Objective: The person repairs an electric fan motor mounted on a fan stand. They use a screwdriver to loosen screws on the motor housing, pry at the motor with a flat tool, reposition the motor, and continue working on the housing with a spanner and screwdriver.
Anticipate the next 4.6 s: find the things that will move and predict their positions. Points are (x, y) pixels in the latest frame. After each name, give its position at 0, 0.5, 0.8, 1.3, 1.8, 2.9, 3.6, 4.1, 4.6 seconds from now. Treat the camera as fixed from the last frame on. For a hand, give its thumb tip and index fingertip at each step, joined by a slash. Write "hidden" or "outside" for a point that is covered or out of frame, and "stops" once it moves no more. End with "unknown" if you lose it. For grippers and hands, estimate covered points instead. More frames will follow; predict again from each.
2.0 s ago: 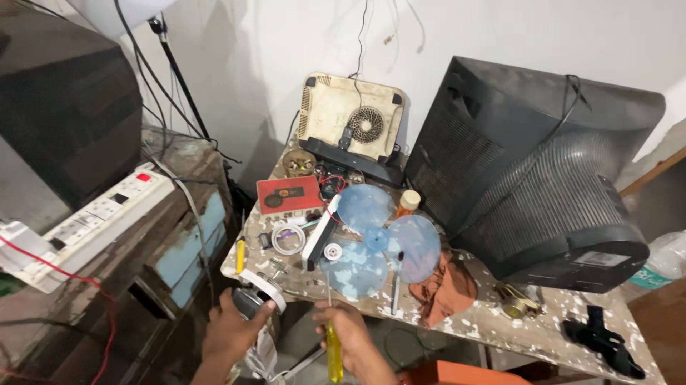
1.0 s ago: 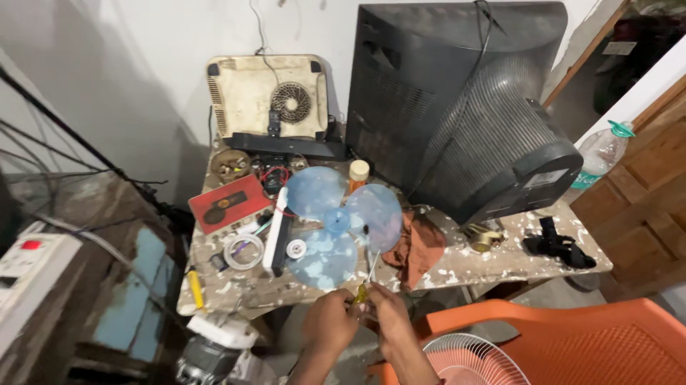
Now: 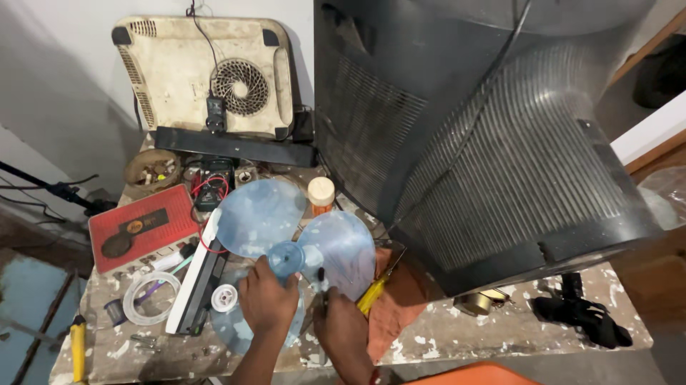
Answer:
grey toothbrush with black bristles: (324, 291) (300, 285) (276, 288) (221, 354) outside outside outside outside outside
left hand: (295, 277)/(263, 258) (283, 256)/(283, 257) (252, 254)/(259, 262) (185, 327)/(202, 330) outside outside outside outside outside
right hand: (320, 306)/(329, 302) (300, 296)/(305, 282) (279, 298)/(280, 282) (239, 358)/(234, 352) outside outside outside outside outside

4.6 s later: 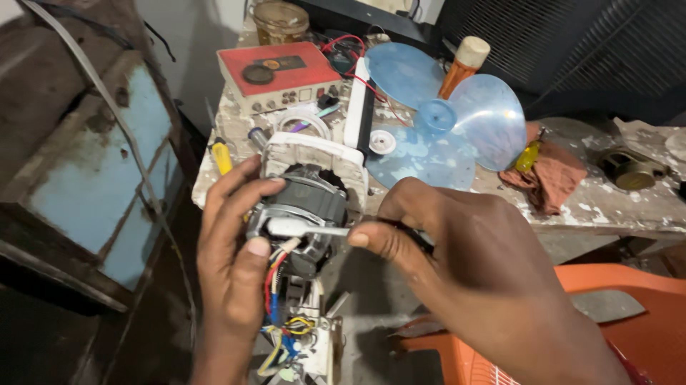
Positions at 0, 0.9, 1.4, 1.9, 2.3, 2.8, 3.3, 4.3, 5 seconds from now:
grey toothbrush with black bristles: (343, 231) (367, 217) (330, 221) (350, 212) (357, 226) (370, 234) (393, 223) (397, 217) (383, 237)
fan motor on white pedestal stand: (305, 203) (302, 196) (305, 197) (315, 199) (316, 201) (316, 203) (314, 203) (320, 205) (324, 203)
left hand: (260, 239)/(275, 183) (275, 237)/(282, 185) (270, 240)/(273, 187) (287, 241)/(285, 190) (300, 247)/(289, 195) (307, 251)/(295, 200) (305, 254)/(291, 201) (327, 261)/(301, 210) (331, 256)/(302, 209)
right hand: (352, 235)/(392, 236) (373, 217)/(411, 232) (344, 219)/(391, 219) (350, 206)/(409, 205) (373, 224)/(421, 222) (383, 230)/(423, 226) (398, 225)/(436, 222) (408, 217)/(436, 220) (400, 229)/(436, 227)

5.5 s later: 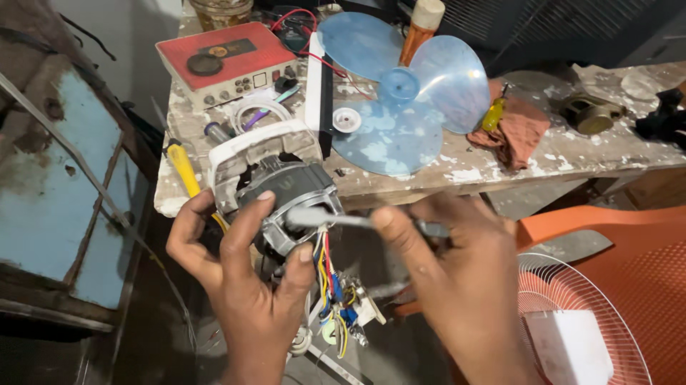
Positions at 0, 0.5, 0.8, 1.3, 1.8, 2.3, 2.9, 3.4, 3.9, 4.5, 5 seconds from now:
grey toothbrush with black bristles: (364, 222) (328, 276) (333, 284) (360, 264) (379, 251) (390, 232) (360, 243) (362, 229) (357, 222) (316, 218) (323, 213)
fan motor on white pedestal stand: (287, 191) (287, 192) (286, 192) (290, 196) (295, 193) (292, 194) (290, 190) (292, 180) (295, 174) (283, 164) (276, 167)
left hand: (308, 244)/(260, 198) (313, 251)/(259, 205) (311, 246)/(263, 207) (316, 247)/(267, 204) (328, 246)/(277, 205) (327, 238)/(276, 200) (325, 241)/(277, 198) (318, 231)/(276, 184) (336, 229)/(284, 196) (306, 210)/(261, 184) (301, 211)/(262, 185)
right hand: (371, 217)/(408, 220) (344, 291)/(359, 259) (352, 300)/(339, 269) (366, 299)/(367, 263) (400, 285)/(403, 265) (402, 274)/(407, 264) (382, 277)/(387, 273) (382, 262)/(388, 251) (380, 256)/(380, 235) (361, 288)/(342, 223) (366, 265)/(346, 222)

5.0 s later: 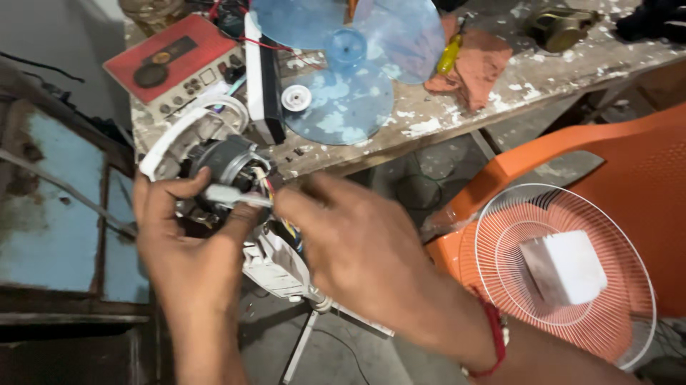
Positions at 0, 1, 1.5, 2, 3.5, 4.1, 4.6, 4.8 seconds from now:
grey toothbrush with black bristles: (264, 202) (299, 177) (286, 214) (311, 183) (291, 184) (284, 194) (297, 200) (300, 191)
fan motor on white pedestal stand: (223, 166) (231, 166) (238, 167) (243, 170) (243, 188) stops
left hand: (258, 199)/(213, 185) (270, 202)/(222, 184) (273, 212)/(223, 184) (284, 210)/(226, 189) (248, 234)/(215, 201) (246, 233)/(213, 196) (251, 238)/(216, 203) (250, 238)/(218, 200)
right hand: (315, 238)/(285, 206) (333, 204)/(317, 187) (318, 237)/(306, 221) (344, 204)/(330, 192) (338, 189)/(311, 184) (345, 201)/(312, 186) (339, 205)/(318, 196) (344, 200)/(323, 189)

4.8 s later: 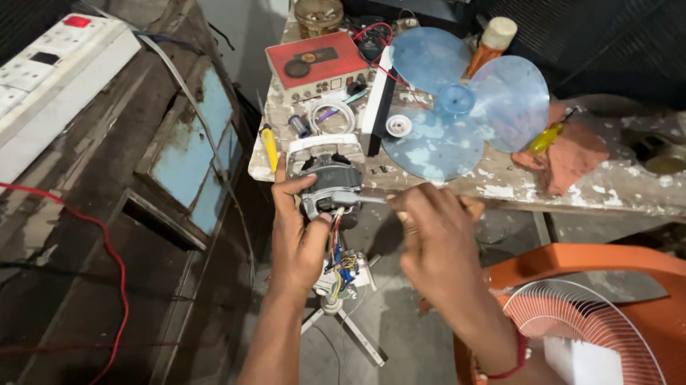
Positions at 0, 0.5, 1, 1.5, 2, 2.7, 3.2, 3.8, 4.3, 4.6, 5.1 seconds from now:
grey toothbrush with black bristles: (378, 200) (363, 200) (353, 204) (347, 209) (359, 213) (363, 219) (374, 197) (355, 184) (328, 172) (325, 172) (359, 192)
fan motor on white pedestal stand: (332, 182) (335, 181) (339, 187) (338, 189) (331, 190) (327, 186) (320, 189) (319, 187) (315, 177) (311, 181) (312, 182)
left hand: (320, 220)/(309, 180) (323, 211)/(315, 173) (322, 216)/(321, 178) (315, 217)/(321, 178) (299, 220)/(310, 179) (299, 209)/(306, 173) (291, 211)/(290, 171) (344, 214)/(287, 171) (344, 196)/(291, 162) (338, 204)/(288, 165) (333, 204)/(285, 167)
right hand: (409, 222)/(398, 206) (392, 213)/(383, 206) (380, 231)/(367, 212) (380, 237)/(363, 216) (390, 237)/(373, 218) (392, 237)/(379, 225) (389, 220)/(385, 209) (375, 210)/(365, 196) (351, 188)/(340, 174) (359, 193)/(341, 173) (385, 237)/(374, 210)

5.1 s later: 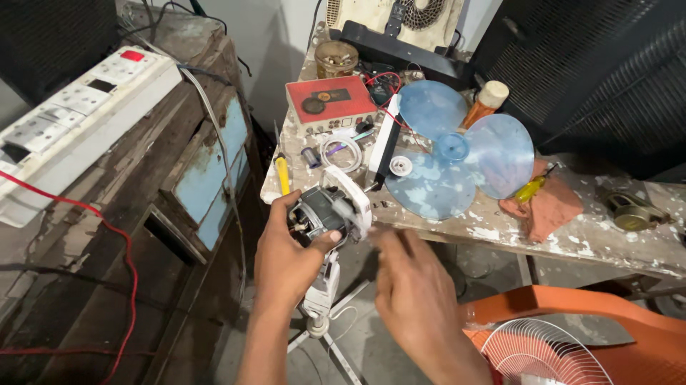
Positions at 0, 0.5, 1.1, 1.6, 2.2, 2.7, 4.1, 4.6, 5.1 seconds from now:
grey toothbrush with black bristles: (364, 226) (358, 226) (362, 237) (366, 243) (367, 230) (350, 244) (352, 246) (334, 239) (336, 241)
fan motor on white pedestal stand: (320, 212) (319, 213) (321, 213) (321, 214) (322, 213) (318, 213) (325, 216) (337, 216) (341, 219)
left hand: (338, 234)/(297, 195) (333, 237)/(295, 197) (336, 239)/(297, 196) (338, 240)/(296, 195) (340, 241)/(295, 195) (335, 243)/(293, 195) (342, 241)/(296, 200) (344, 246)/(306, 201) (353, 251)/(312, 204)
right hand: (385, 269)/(376, 243) (377, 265)/(363, 234) (378, 268)/(366, 240) (382, 281)/(371, 249) (382, 267)/(369, 241) (369, 276)/(356, 256) (372, 274)/(358, 254) (363, 280)/(344, 247) (363, 283)/(344, 245)

